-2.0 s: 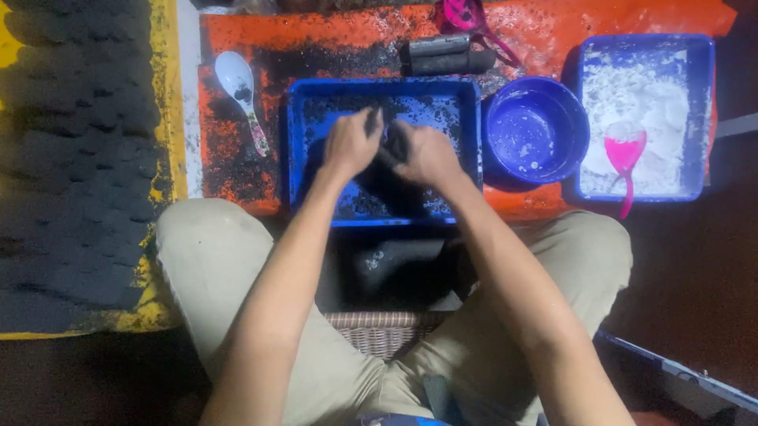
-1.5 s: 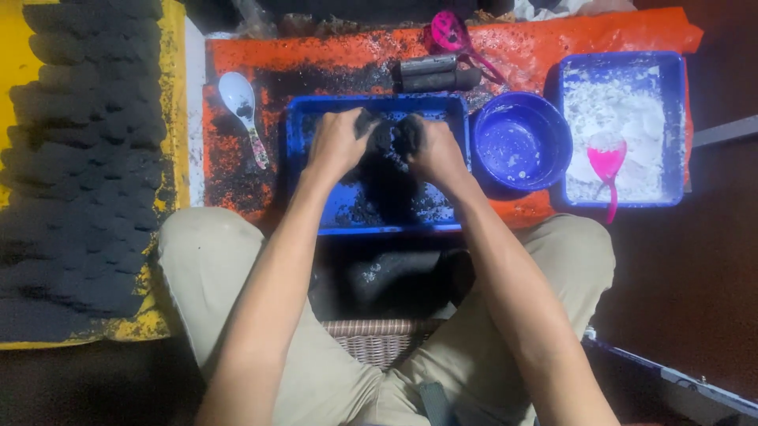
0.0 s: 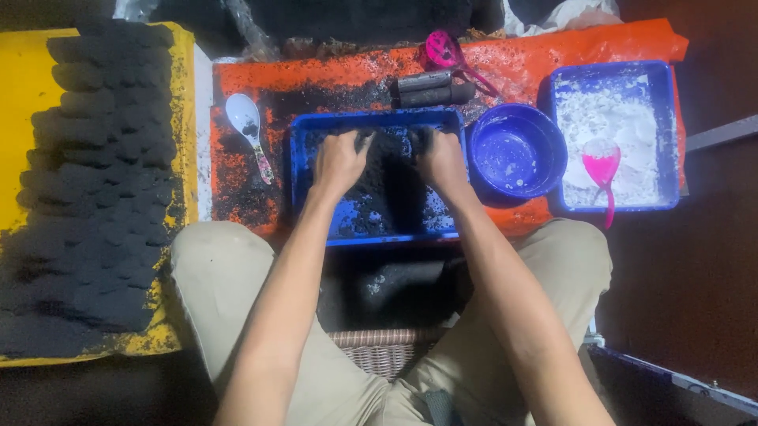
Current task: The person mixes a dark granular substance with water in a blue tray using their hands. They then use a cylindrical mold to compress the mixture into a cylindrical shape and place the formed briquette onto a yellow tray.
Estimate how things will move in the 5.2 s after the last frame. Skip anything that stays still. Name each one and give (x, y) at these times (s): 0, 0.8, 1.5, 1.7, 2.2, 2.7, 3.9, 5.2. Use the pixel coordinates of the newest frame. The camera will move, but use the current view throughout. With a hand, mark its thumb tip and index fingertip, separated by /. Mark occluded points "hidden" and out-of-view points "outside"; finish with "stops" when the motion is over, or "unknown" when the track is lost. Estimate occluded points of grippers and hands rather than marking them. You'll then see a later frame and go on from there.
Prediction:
metal cylindrical mold: (424, 82) (424, 82) (424, 82) (424, 82) (424, 82) (424, 82) (389, 152) (382, 198)
dark granular mixture: (386, 172) (382, 172) (358, 169) (362, 174) (355, 166) (346, 166) (335, 158) (335, 158)
left hand: (371, 142)/(365, 149) (361, 160)/(333, 142) (329, 194)/(306, 168) (312, 197)/(286, 174) (310, 198)/(290, 178) (314, 192)/(291, 176) (368, 177)/(355, 173) (368, 208)/(363, 202)
right hand: (415, 155)/(418, 142) (403, 153)/(431, 131) (375, 180)/(397, 162) (407, 209)/(448, 174) (383, 146)/(421, 132) (378, 148)/(375, 134) (420, 134)/(433, 123) (411, 223)/(408, 183)

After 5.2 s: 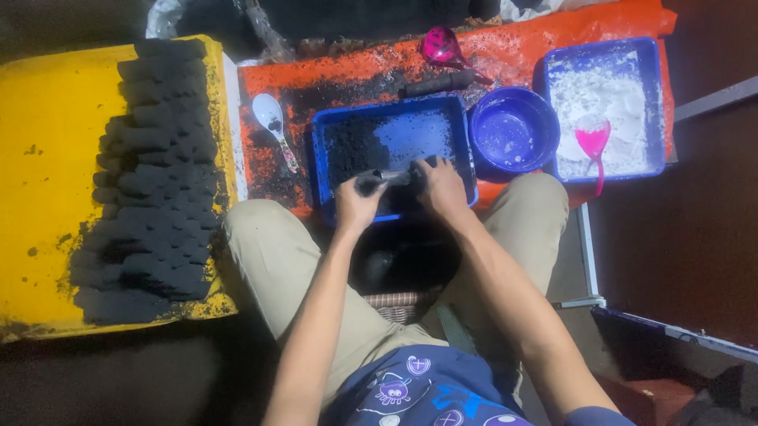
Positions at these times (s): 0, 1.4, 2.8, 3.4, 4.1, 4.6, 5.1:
metal cylindrical mold: (394, 179) (424, 138) (422, 138) (433, 137) (413, 145) stops
dark granular mixture: (354, 148) (375, 154) (378, 168) (385, 181) (367, 147) stops
left hand: (384, 187)/(379, 182) (383, 153)/(376, 140) (425, 137)/(411, 111) (411, 165)/(410, 134) (405, 147)/(398, 123) (412, 146)/(410, 119) (411, 151)/(413, 128)
right hand: (421, 198)/(416, 164) (417, 146)/(424, 128) (422, 146)/(425, 131) (426, 149)/(434, 129) (408, 150)/(408, 135) (407, 151)/(409, 145) (405, 147)/(405, 138)

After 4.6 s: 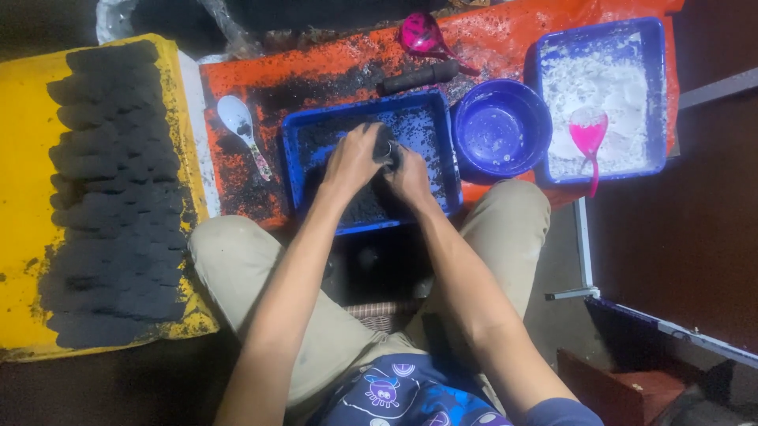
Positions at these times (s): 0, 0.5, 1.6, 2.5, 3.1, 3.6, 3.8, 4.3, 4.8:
metal cylindrical mold: (390, 154) (385, 152) (377, 144) (370, 150) (375, 155) (372, 154) (372, 151) (379, 156) (378, 159)
dark plunger rod: (418, 78) (418, 78) (415, 75) (388, 127) (373, 135) (370, 135) (370, 134) (374, 144) (374, 143)
left hand: (386, 158)/(382, 128) (384, 163)/(385, 138) (383, 155)/(374, 131) (369, 163)/(374, 136) (381, 159)/(381, 138) (379, 161)/(376, 138) (380, 158)/(380, 135) (389, 163)/(384, 139) (390, 165)/(386, 160)
right hand: (382, 161)/(385, 153) (378, 158)/(379, 146) (435, 56)/(464, 51) (397, 139)/(402, 104) (391, 144)/(382, 120) (383, 152)/(376, 113) (383, 154)/(373, 108) (388, 151)/(382, 121) (387, 141)/(374, 136)

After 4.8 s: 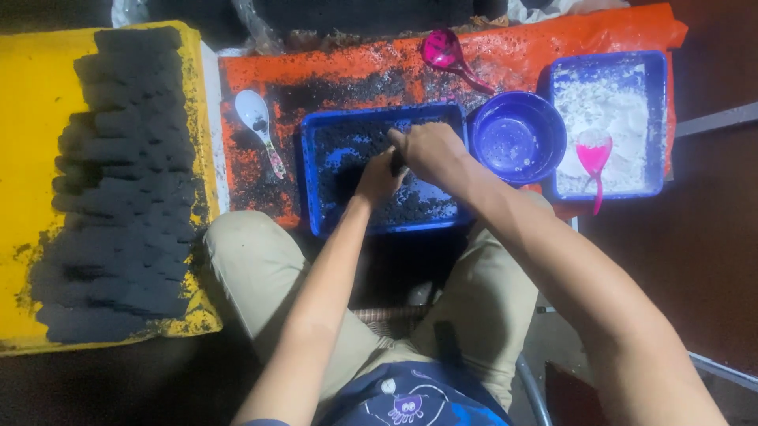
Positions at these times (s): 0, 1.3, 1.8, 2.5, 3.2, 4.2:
right hand: (415, 148)/(399, 142) (409, 155)/(409, 142) (400, 145)/(401, 135) (400, 156)/(409, 143) (398, 150)/(400, 152) (400, 155)/(403, 157)

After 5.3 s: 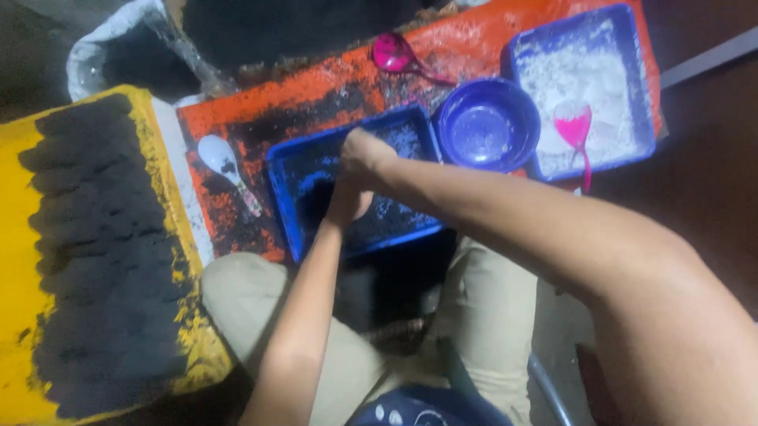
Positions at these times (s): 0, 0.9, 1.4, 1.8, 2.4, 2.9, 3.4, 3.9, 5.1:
left hand: (378, 178)/(379, 177) (371, 180)/(369, 189) (375, 179)/(374, 181) (377, 181)/(374, 189) (385, 179)/(376, 179) (380, 180)/(378, 186) (378, 183)/(378, 183) (382, 185)/(380, 184) (375, 182)/(377, 177)
right hand: (365, 172)/(368, 171) (367, 174)/(375, 172) (352, 162)/(365, 162) (364, 168)/(367, 168) (360, 156)/(363, 158) (374, 162)/(383, 168) (366, 174)/(369, 174) (373, 167)/(382, 172) (362, 178)/(369, 178)

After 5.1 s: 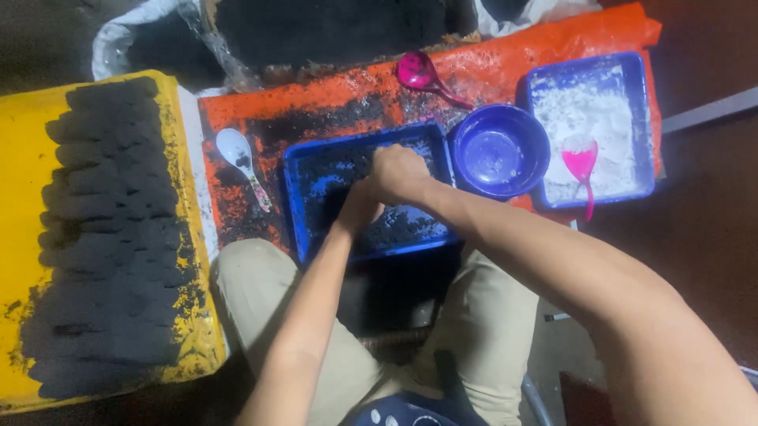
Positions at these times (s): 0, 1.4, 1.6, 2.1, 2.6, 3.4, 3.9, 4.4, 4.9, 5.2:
dark plunger rod: hidden hidden hidden hidden hidden hidden hidden hidden (412, 180) (436, 200)
left hand: (385, 184)/(386, 180) (385, 189)/(386, 189) (385, 185)/(385, 185) (387, 187)/(385, 184) (388, 185)/(389, 185) (391, 185)/(388, 184) (393, 189)/(390, 173) (387, 184)/(385, 180) (379, 200)/(369, 164) (360, 205)/(345, 187)
right hand: (376, 179)/(382, 180) (384, 166)/(388, 169) (381, 175)/(385, 178) (382, 166)/(388, 171) (379, 169)/(385, 174) (386, 163)/(390, 167) (395, 156)/(397, 162) (377, 171)/(383, 172) (426, 201)/(417, 181) (429, 209)/(420, 186)

